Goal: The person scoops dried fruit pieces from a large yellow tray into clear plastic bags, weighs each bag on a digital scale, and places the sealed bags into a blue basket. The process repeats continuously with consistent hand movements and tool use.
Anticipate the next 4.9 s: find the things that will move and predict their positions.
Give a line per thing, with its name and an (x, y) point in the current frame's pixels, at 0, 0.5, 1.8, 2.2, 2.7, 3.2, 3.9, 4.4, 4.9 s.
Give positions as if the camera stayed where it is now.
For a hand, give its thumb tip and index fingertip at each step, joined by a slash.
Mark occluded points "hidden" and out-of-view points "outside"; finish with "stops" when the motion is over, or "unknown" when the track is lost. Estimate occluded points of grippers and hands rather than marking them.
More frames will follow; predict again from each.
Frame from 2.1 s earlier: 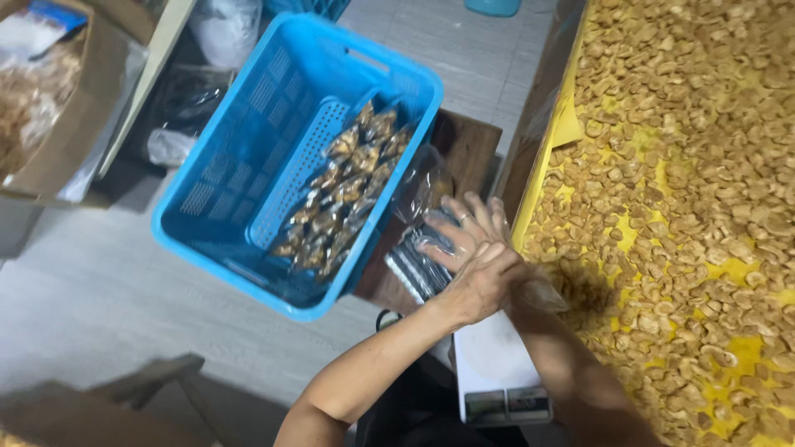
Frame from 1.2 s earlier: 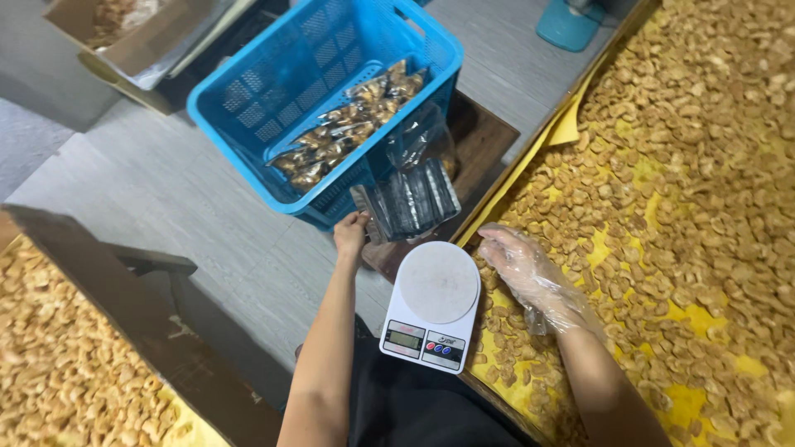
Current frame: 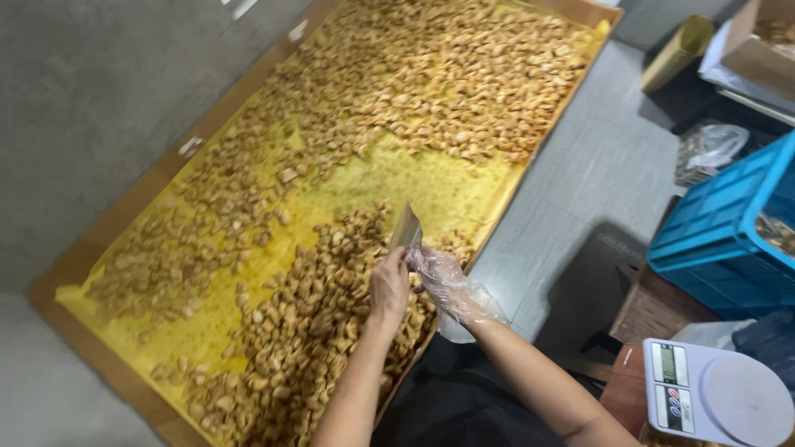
clear plastic pouch: (406, 236) (368, 284) (307, 306) (315, 305) (329, 307) (325, 283) (288, 257) (310, 234) (335, 233)
left hand: (403, 263)/(406, 254) (369, 310)/(371, 289) (266, 329)/(253, 322) (280, 324)/(271, 326) (268, 329)/(282, 327) (301, 304)/(308, 296) (278, 271)/(272, 247) (299, 250)/(296, 227) (318, 247)/(315, 231)
right hand: (415, 258)/(412, 258) (377, 291)/(378, 287) (344, 297)/(333, 284) (344, 302)/(341, 299) (371, 284)/(364, 288) (343, 286)/(346, 282) (382, 325)/(355, 316) (393, 237)/(381, 228) (416, 217)/(420, 230)

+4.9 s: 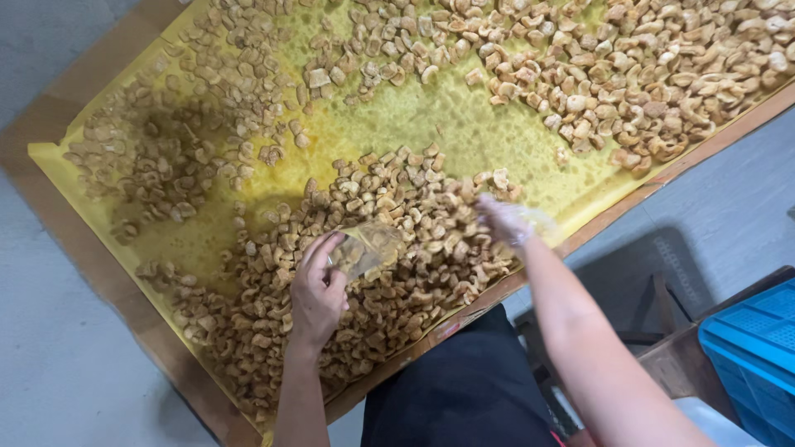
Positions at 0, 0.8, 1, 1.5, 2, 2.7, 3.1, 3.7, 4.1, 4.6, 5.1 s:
clear plastic pouch: (366, 250) (393, 294) (428, 262) (445, 253) (427, 258) (345, 307) (354, 325) (440, 279) (438, 274) (428, 273) (415, 297)
left hand: (338, 271)/(340, 234) (383, 318)/(374, 275) (434, 286)/(410, 245) (454, 273)/(420, 230) (418, 279)/(409, 243) (336, 335)/(326, 287) (346, 356)/(331, 297) (447, 297)/(405, 253) (443, 288)/(410, 251) (426, 285)/(410, 249) (402, 306)/(400, 263)
right hand: (479, 198)/(475, 205) (463, 199)/(444, 212) (498, 211)/(463, 220) (505, 235)/(471, 239) (505, 192)/(493, 195) (449, 232)/(437, 244) (451, 225)/(420, 233) (471, 283)/(454, 248) (485, 268)/(459, 264) (459, 261)/(449, 253) (532, 176)/(532, 174)

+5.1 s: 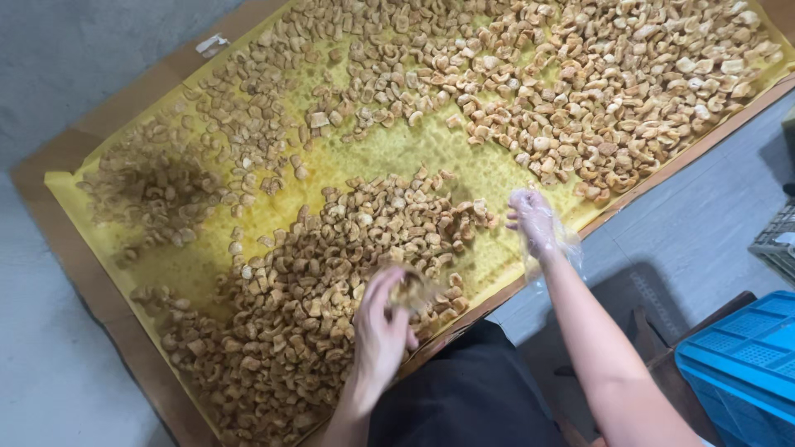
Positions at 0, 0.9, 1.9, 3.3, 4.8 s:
clear plastic pouch: (414, 293) (412, 303) (421, 286) outside outside
left hand: (402, 301)/(399, 262) (403, 333)/(404, 285) (409, 298)/(408, 260) outside outside
right hand: (511, 196)/(512, 195) (448, 261)/(454, 244) (453, 251)/(459, 237) outside outside

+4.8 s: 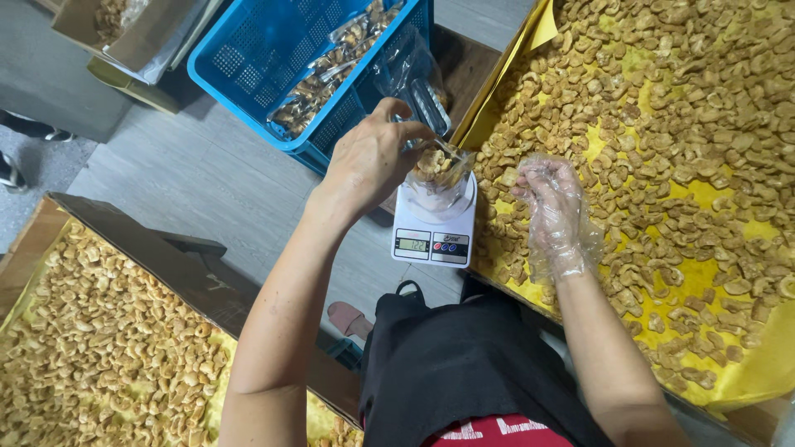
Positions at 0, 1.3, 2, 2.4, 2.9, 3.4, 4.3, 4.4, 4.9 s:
clear plastic pouch: (439, 176) (426, 143) (408, 158) (417, 164) (415, 158) (418, 153) (425, 254) (427, 254) (436, 260)
left hand: (420, 155)/(431, 136) (397, 111)/(397, 103) (362, 145)/(366, 133) (386, 136)/(386, 139) (386, 122)/(393, 112) (404, 113)/(406, 109) (409, 213)/(415, 199) (410, 214)/(406, 206) (428, 205)/(419, 204)
right hand: (531, 171)/(537, 162) (485, 181)/(465, 167) (475, 188)/(459, 173) (474, 189)/(458, 179) (471, 193)/(455, 180) (463, 196)/(452, 184) (434, 191)/(416, 173) (435, 190)/(419, 175) (437, 195)/(432, 179)

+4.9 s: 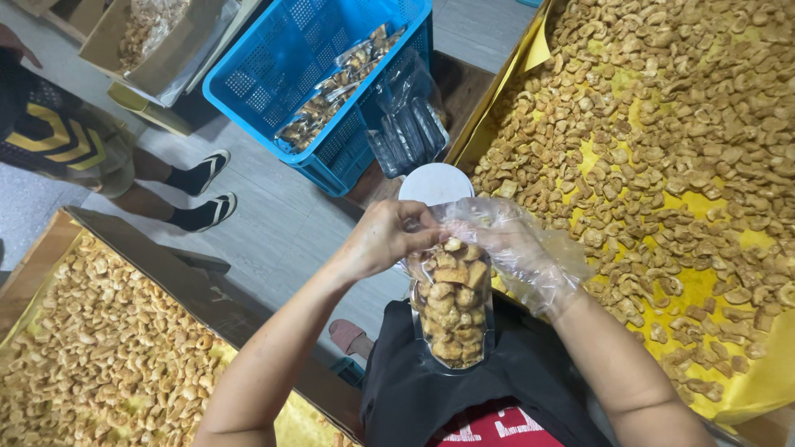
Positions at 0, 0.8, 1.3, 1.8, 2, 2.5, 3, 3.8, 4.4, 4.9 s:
clear plastic pouch: (451, 291) (442, 289) (453, 292) (371, 212) (288, 84) (293, 154) (284, 147) stops
clear plastic pouch: hidden hidden hidden hidden hidden hidden hidden (377, 192) (365, 328) outside
left hand: (442, 237)/(434, 236) (452, 220)/(444, 209) (402, 244)/(389, 238) (332, 198)/(353, 175) (257, 82)/(258, 61) (287, 147)/(287, 137) (326, 158)/(335, 160) (376, 194)/(379, 200) (373, 349)/(378, 349) outside
right hand: (451, 228)/(447, 212) (457, 215)/(449, 212) (474, 223)/(466, 219) (472, 207)/(462, 178) (486, 193)/(486, 174) (474, 245)/(476, 231) (476, 230)/(479, 218) (529, 235)/(518, 224) (366, 344)/(367, 333) outside

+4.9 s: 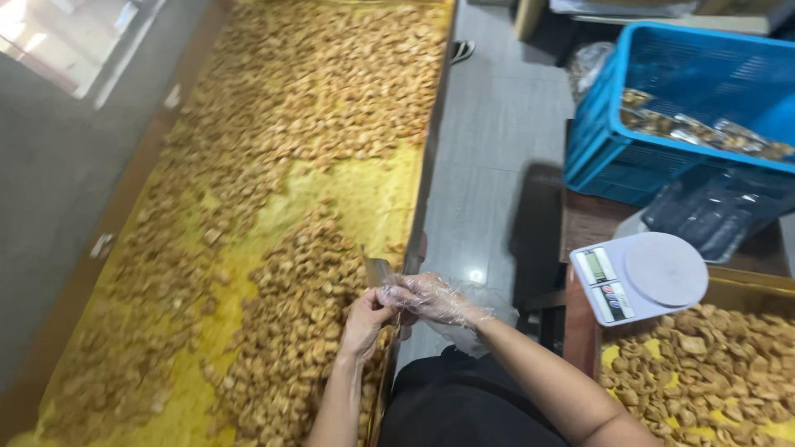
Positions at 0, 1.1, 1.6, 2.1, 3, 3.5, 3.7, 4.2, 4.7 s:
clear plastic pouch: (383, 279) (306, 329) (294, 330) (301, 373) (309, 373) (292, 348) (259, 343) (225, 406) (234, 389)
left hand: (396, 304)/(398, 294) (306, 354)/(295, 331) (303, 371)/(265, 350) (254, 408)/(238, 397) (249, 402)/(262, 391) (242, 403)/(252, 383) (270, 377)/(272, 358) (227, 437)/(220, 428) (232, 417)/(223, 409)
right hand: (387, 292)/(383, 301) (299, 324)/(298, 329) (309, 360)/(302, 325) (334, 356)/(333, 355) (339, 348)/(334, 348) (308, 340)/(314, 347) (273, 355)/(269, 357) (202, 297)/(210, 291) (264, 310)/(268, 306)

